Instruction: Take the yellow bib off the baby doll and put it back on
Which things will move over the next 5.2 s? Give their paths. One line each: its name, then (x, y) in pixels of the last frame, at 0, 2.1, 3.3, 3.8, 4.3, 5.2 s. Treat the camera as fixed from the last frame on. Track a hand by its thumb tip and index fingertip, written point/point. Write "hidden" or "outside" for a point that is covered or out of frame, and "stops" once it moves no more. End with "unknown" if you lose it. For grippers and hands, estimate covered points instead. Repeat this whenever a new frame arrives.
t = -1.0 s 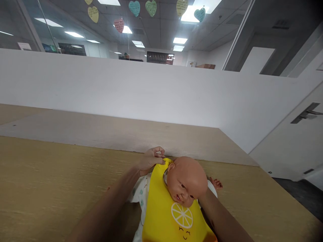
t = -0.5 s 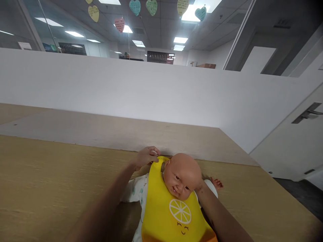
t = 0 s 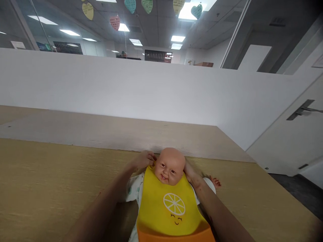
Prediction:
yellow bib with orange pocket: (171, 210) (183, 216) (165, 210) (164, 208) (165, 216) hidden
left hand: (154, 166)/(157, 164) outside (151, 165)/(143, 172) unknown
right hand: (176, 156)/(169, 164) (182, 169)/(185, 173) (181, 171)/(180, 174) (177, 170)/(171, 165) (179, 173)/(170, 165) unknown

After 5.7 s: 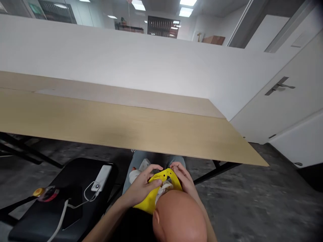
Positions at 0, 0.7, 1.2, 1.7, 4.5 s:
yellow bib with orange pocket: (151, 195) (147, 202) (147, 203) (146, 203) (135, 212)
baby doll in white pajamas: (172, 205) (171, 210) (171, 211) (171, 210) (162, 197)
left hand: (163, 182)/(164, 173) (163, 181)/(155, 182) (162, 185)/(159, 180) (159, 188)/(162, 173) (153, 186)/(153, 187)
right hand: (172, 171)/(170, 169) (159, 183)/(161, 186) (161, 181)/(161, 186) (162, 178)/(163, 184) (181, 171)/(180, 166)

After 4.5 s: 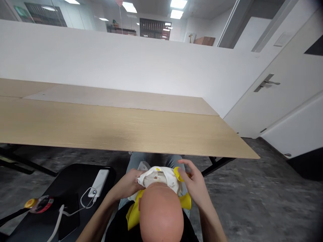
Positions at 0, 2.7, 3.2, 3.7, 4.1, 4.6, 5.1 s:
yellow bib with orange pocket: (134, 212) (166, 136) (167, 135) (166, 133) (166, 129) (163, 120) (161, 124)
baby doll in white pajamas: (160, 195) (164, 108) (166, 105) (166, 101) (166, 93) stops
right hand: (179, 168)/(177, 163) (169, 117)/(166, 118) (169, 118)/(167, 118) (168, 115)/(167, 116) (170, 103)/(170, 106) (177, 94)/(176, 94) (175, 99)/(175, 98)

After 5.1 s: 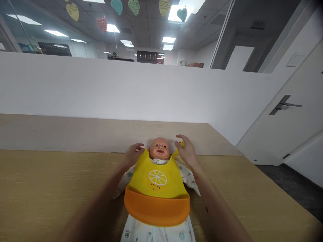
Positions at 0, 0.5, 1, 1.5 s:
yellow bib with orange pocket: (157, 190) (158, 189) (158, 190) (161, 183)
left hand: (144, 149)/(145, 146) (142, 160)/(143, 147) (142, 158)/(145, 158) (142, 159)/(147, 156)
right hand: (178, 141)/(177, 137) (174, 164)/(177, 164) (177, 159)/(174, 158) (181, 155)/(176, 151)

